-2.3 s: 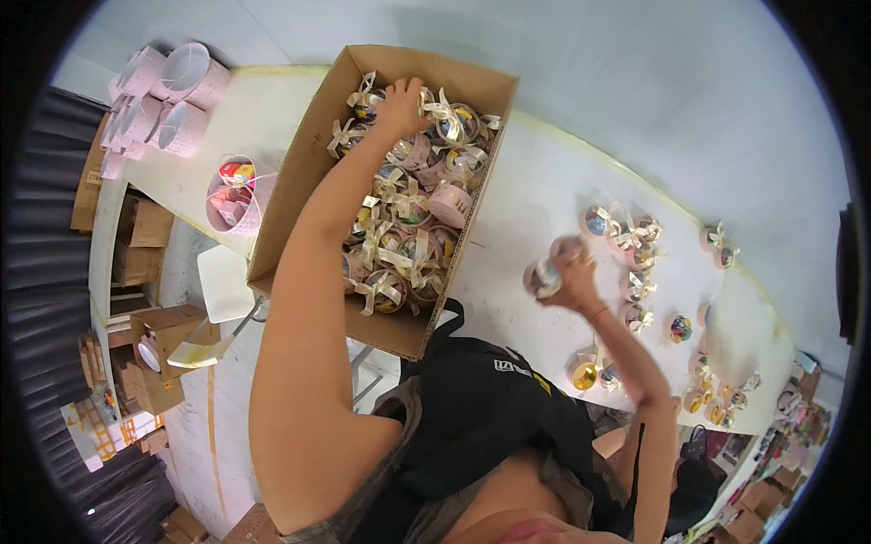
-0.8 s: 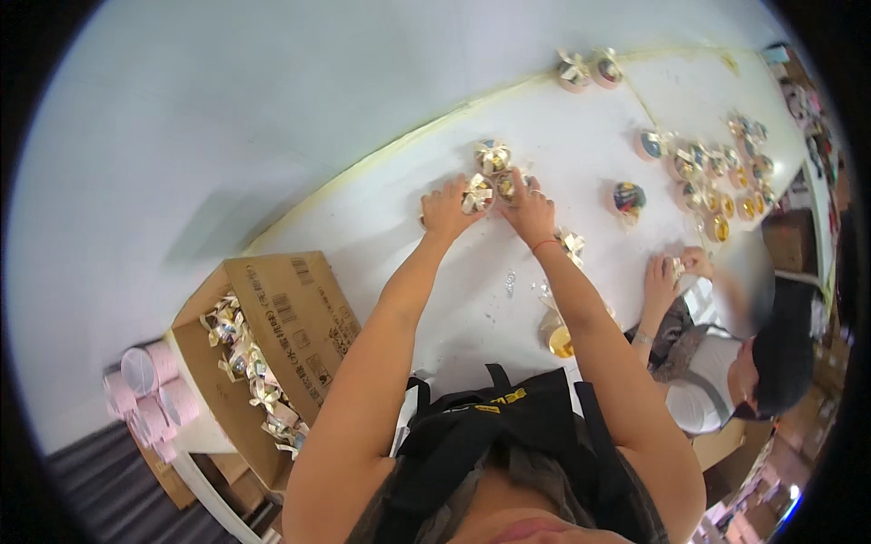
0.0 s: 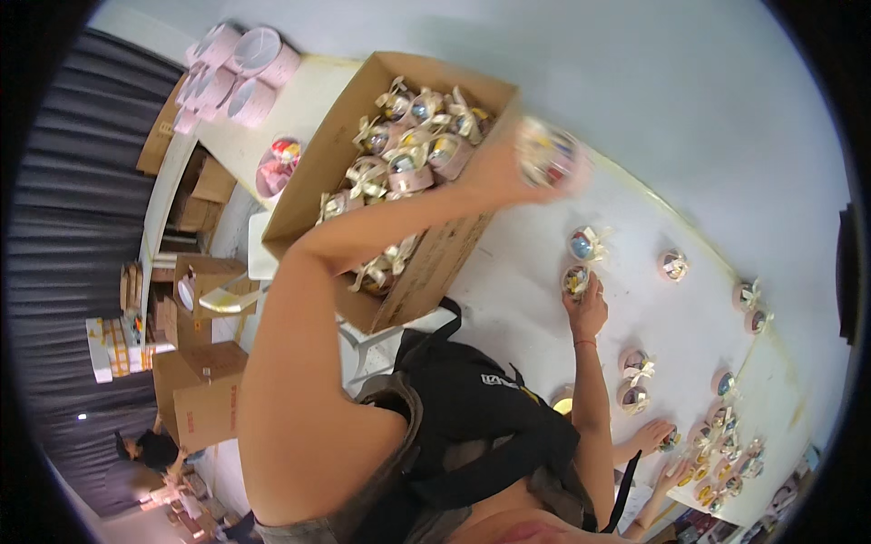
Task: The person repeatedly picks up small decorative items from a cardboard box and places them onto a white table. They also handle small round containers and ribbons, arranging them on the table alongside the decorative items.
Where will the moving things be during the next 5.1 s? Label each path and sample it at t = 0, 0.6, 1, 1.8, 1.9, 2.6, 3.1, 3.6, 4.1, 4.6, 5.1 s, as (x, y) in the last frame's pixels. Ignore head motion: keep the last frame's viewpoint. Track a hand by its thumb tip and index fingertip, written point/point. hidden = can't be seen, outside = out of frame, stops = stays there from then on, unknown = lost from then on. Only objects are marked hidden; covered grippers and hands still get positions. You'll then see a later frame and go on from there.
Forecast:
pink domed gift box with ribbon: (548, 156) (368, 217) (362, 219) hidden hidden hidden hidden hidden hidden hidden hidden
pink domed gift box with ribbon: (587, 245) (587, 245) (587, 245) (587, 245) (580, 241) (387, 115) hidden hidden hidden hidden hidden
pink domed gift box with ribbon: (577, 282) (570, 227) (385, 208) hidden hidden hidden hidden hidden hidden hidden hidden
pink domed gift box with ribbon: (637, 329) (637, 329) (610, 324) (563, 315) (558, 326) (405, 124) hidden hidden hidden hidden hidden
pink domed gift box with ribbon: (672, 267) (672, 267) (672, 267) (672, 267) (672, 267) (672, 267) (672, 267) (670, 269) (619, 161) (336, 193) hidden
pink domed gift box with ribbon: (636, 364) (636, 364) (636, 364) (636, 364) (636, 364) (636, 364) (636, 364) (610, 344) (598, 315) (395, 224) hidden
left hand: (559, 197)/(535, 141) (368, 240)/(367, 198) (372, 246)/(371, 197) (582, 261)/(608, 236) (588, 260)/(600, 246) (391, 129)/(391, 100) (501, 107)/(521, 65) (658, 281)/(683, 264) (605, 188)/(617, 145) (339, 212)/(341, 179) (335, 205)/(353, 167)
right hand: (568, 296)/(595, 272) (537, 235)/(586, 212) (399, 224)/(381, 191) (542, 327)/(555, 306) (543, 336)/(551, 315) (424, 156)/(426, 118) (546, 218)/(577, 198) (596, 346)/(622, 342) (582, 313)/(607, 302) (404, 242)/(394, 195) (401, 247)/(386, 225)

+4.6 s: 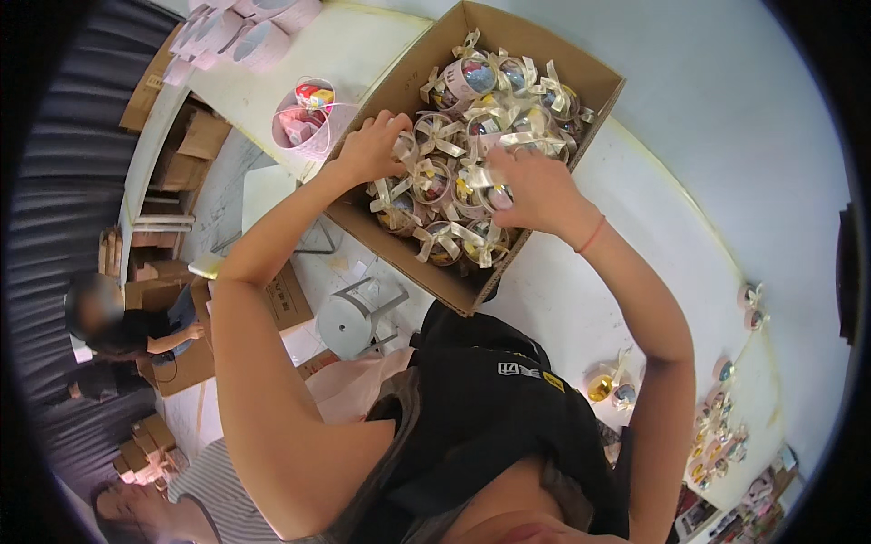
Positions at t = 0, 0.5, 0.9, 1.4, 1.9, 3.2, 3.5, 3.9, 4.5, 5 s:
pink domed gift box with ribbon: (659, 375) (659, 375) (654, 347) (645, 313) (694, 189) hidden hidden hidden hidden hidden
pink domed gift box with ribbon: (724, 370) (724, 370) (724, 370) (724, 370) (699, 312) hidden hidden hidden hidden hidden
pink domed gift box with ribbon: (750, 295) (750, 295) (750, 295) (750, 295) (750, 295) (750, 295) (750, 295) (742, 283) (676, 230) (433, 84)
pink domed gift box with ribbon: (754, 320) (754, 320) (754, 320) (754, 320) (754, 320) (754, 320) (755, 317) (737, 297) (639, 263) (501, 95)
left hand: (399, 168)/(408, 131) (392, 161)/(421, 119) (638, 200)/(672, 191) (627, 322)/(650, 312) (665, 198)/(657, 143) (691, 124)/(705, 107) (711, 260)/(726, 251) (728, 298)/(747, 290) (669, 251)/(681, 223) (426, 100)/(431, 60)
right hand: (502, 211)/(496, 158) (478, 215)/(460, 189) (660, 343)/(686, 358) (706, 358)/(718, 367) (688, 309)/(705, 306) (730, 241)/(744, 244) (752, 306)/(762, 319) (732, 293)/(742, 289) (632, 268)/(650, 252) (492, 114)/(509, 66)

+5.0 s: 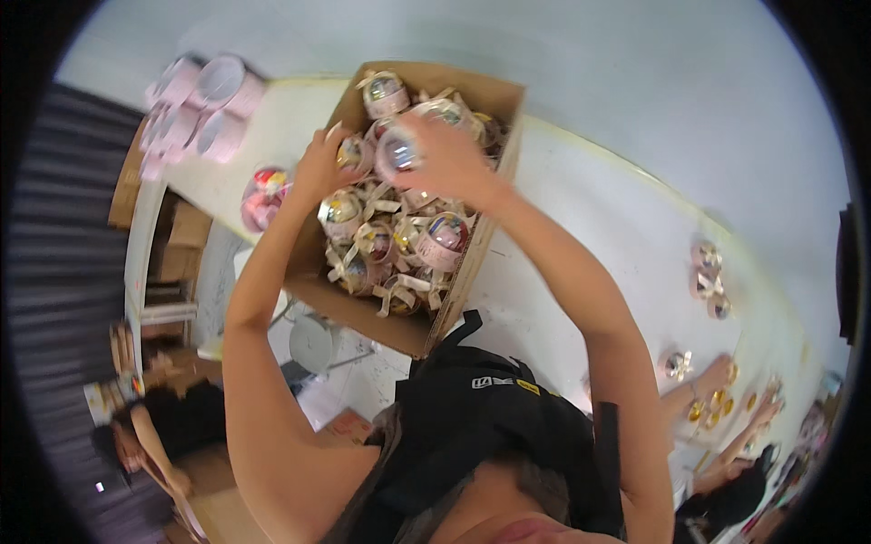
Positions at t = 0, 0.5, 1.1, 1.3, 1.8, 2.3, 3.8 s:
pink domed gift box with ribbon: hidden (726, 254) (706, 256) (678, 252) (464, 91) (384, 196) hidden
pink domed gift box with ribbon: hidden (725, 280) (701, 279) (677, 287) (600, 299) (457, 121) hidden
pink domed gift box with ribbon: hidden (742, 275) (718, 269) (689, 270) (592, 253) hidden (512, 188)
pink domed gift box with ribbon: hidden (721, 304) (721, 304) (721, 304) (721, 304) hidden (607, 226)
left hand: (353, 171)/(347, 132) (483, 144)/(520, 101) (684, 264)/(705, 261) (654, 257)/(676, 252) (428, 132)/(426, 80) (390, 225)/(391, 180) (521, 228)/(514, 135)
right hand: (399, 173)/(404, 122) (624, 194)/(652, 179) (678, 285)/(701, 264) (652, 295)/(672, 265) (584, 302)/(620, 287) (465, 151)/(478, 99) (595, 234)/(623, 213)

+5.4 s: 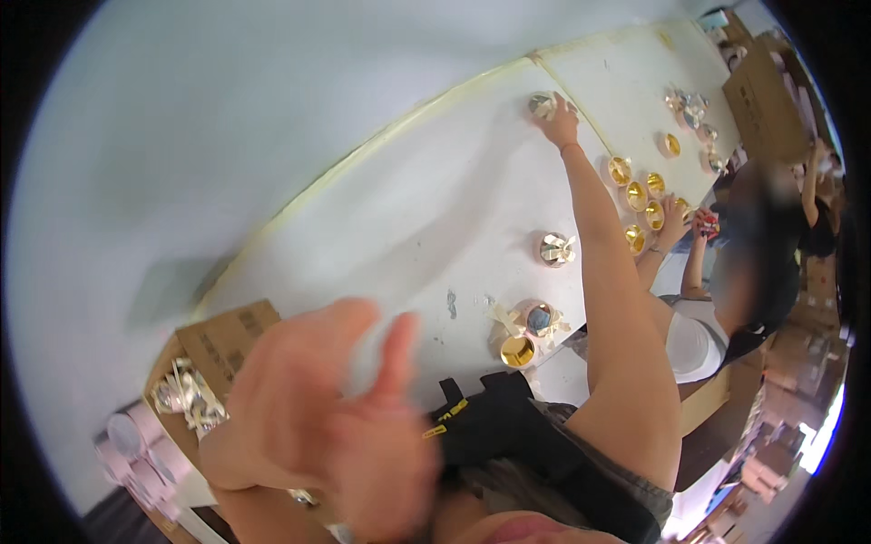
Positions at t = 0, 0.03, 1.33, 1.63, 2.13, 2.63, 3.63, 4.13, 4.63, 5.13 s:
pink domed gift box with ribbon: (543, 106) (549, 112) (413, 306) (324, 365) outside (267, 528) hidden hidden hidden hidden
pink domed gift box with ribbon: (554, 249) (554, 249) (505, 248) (434, 280) (240, 472) (212, 462) hidden hidden hidden hidden
pink domed gift box with ribbon: (539, 320) (539, 320) (539, 320) (539, 320) (539, 320) (539, 320) (518, 263) (370, 450) (243, 474) hidden
left hand: (359, 364)/(339, 380) (405, 342)/(405, 351) (401, 317)/(394, 282) (327, 342)/(283, 297) (259, 501)/(223, 488) (281, 496)/(248, 476) (506, 347)/(491, 325) (387, 444)/(331, 448) (255, 476)/(224, 482) (381, 468)/(363, 457)
right hand: (533, 119)/(555, 95) (537, 121)/(558, 94) (493, 267)/(500, 234) (432, 295)/(435, 262) (265, 454)/(228, 410) (261, 458)/(228, 448) (502, 276)/(521, 249) (433, 461)/(409, 417) (508, 394)/(507, 373) (506, 331)/(524, 313)

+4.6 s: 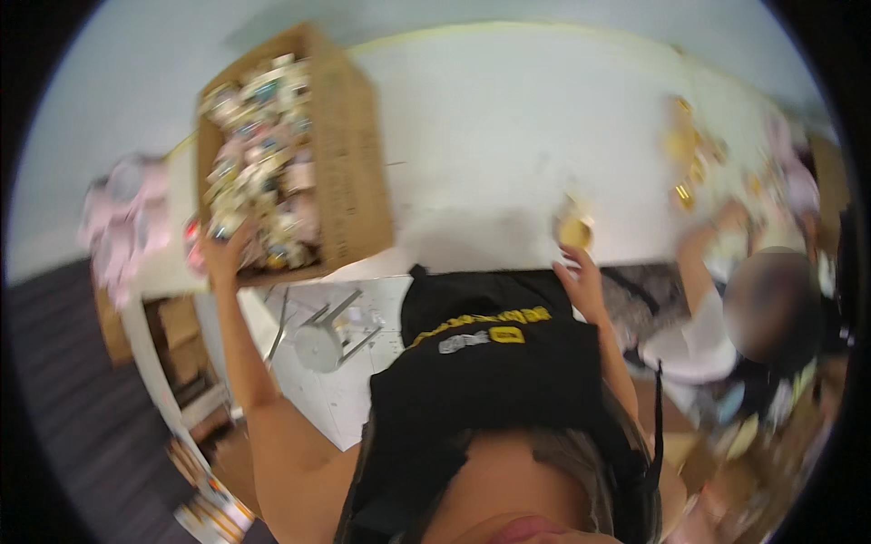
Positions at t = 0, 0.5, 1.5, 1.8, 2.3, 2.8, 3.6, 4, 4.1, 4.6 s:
round gold-lined container with ribbon: (574, 233) (574, 233) (542, 210) (571, 218) (615, 90) stops
left hand: (238, 232)/(199, 228) (409, 234)/(400, 206) (550, 193)/(537, 188) (561, 189)/(556, 191) (526, 183)/(523, 179) (531, 223)/(530, 220) (607, 162)/(617, 146) (596, 156)/(605, 140) (582, 167)/(591, 153) (574, 344)/(577, 341)
right hand: (551, 264)/(558, 243) (565, 219)/(583, 221) (544, 226)/(553, 216) (569, 231)/(570, 216) (595, 195)/(592, 192) (600, 202)/(600, 202) (690, 122)/(689, 120) (575, 266)/(575, 263) (570, 318)/(571, 316) (613, 436)/(612, 433)

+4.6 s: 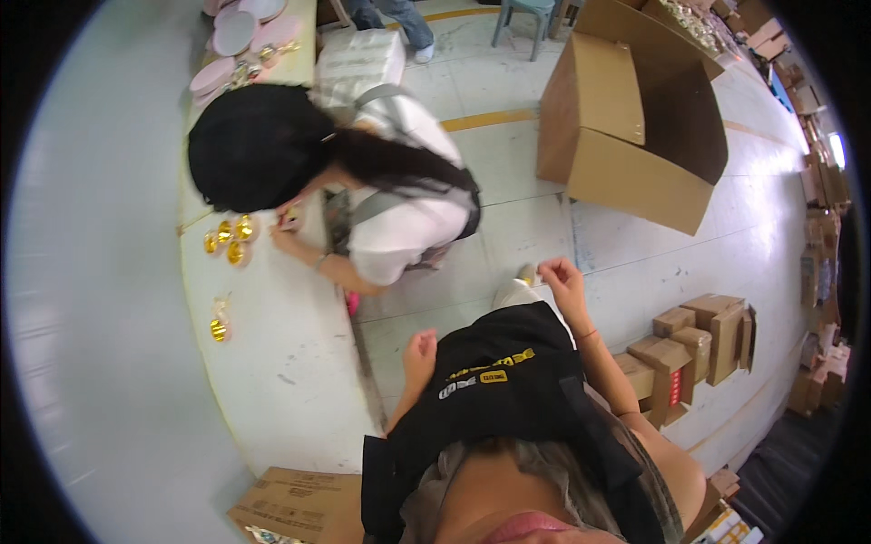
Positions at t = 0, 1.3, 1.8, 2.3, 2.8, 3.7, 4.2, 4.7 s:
round pink container of colorful items: hidden hidden hidden (244, 90) (244, 90) (265, 92) (277, 82) (280, 84)
clear plastic dome lid: hidden hidden hidden hidden hidden (303, 55) (280, 80) (283, 71)
left hand: (432, 339)/(431, 332) (525, 223)/(516, 216) (502, 174)/(493, 167) (462, 64)/(454, 65) (392, 49)/(385, 54) (278, 90)/(259, 100) (278, 95)/(281, 101) (282, 106)/(287, 110)

